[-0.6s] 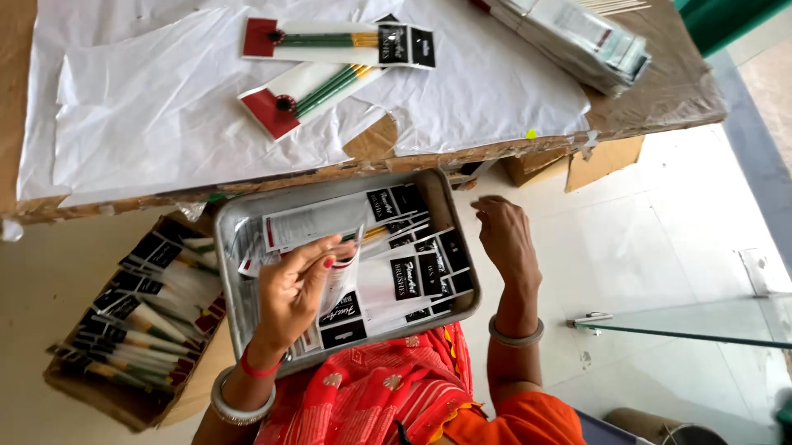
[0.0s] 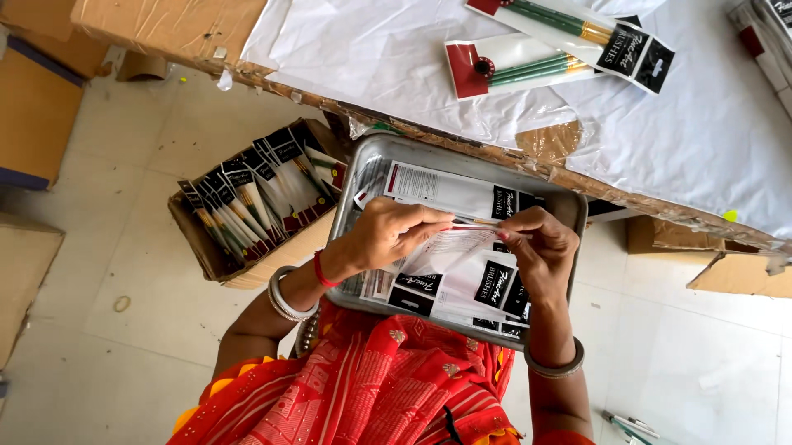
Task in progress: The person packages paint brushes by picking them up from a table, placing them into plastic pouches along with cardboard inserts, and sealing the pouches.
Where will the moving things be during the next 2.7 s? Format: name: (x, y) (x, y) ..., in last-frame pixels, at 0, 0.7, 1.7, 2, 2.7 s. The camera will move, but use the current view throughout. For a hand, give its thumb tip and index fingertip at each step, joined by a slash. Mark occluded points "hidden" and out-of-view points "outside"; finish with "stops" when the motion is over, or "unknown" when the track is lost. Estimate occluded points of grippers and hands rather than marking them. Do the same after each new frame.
plastic pouch of paint brushes: (455, 245) (449, 237) (509, 20) stops
plastic pouch of paint brushes: (468, 282) (468, 282) (449, 265) (489, 260) (484, 248)
left hand: (444, 231)/(448, 218) (431, 228)/(438, 222) (365, 216)/(379, 213) (342, 199)/(354, 177) (505, 225)/(520, 200)
right hand: (501, 231)/(508, 230) (496, 227)/(504, 217) (444, 280)/(451, 251) (482, 269)/(502, 248) (516, 221)/(523, 195)

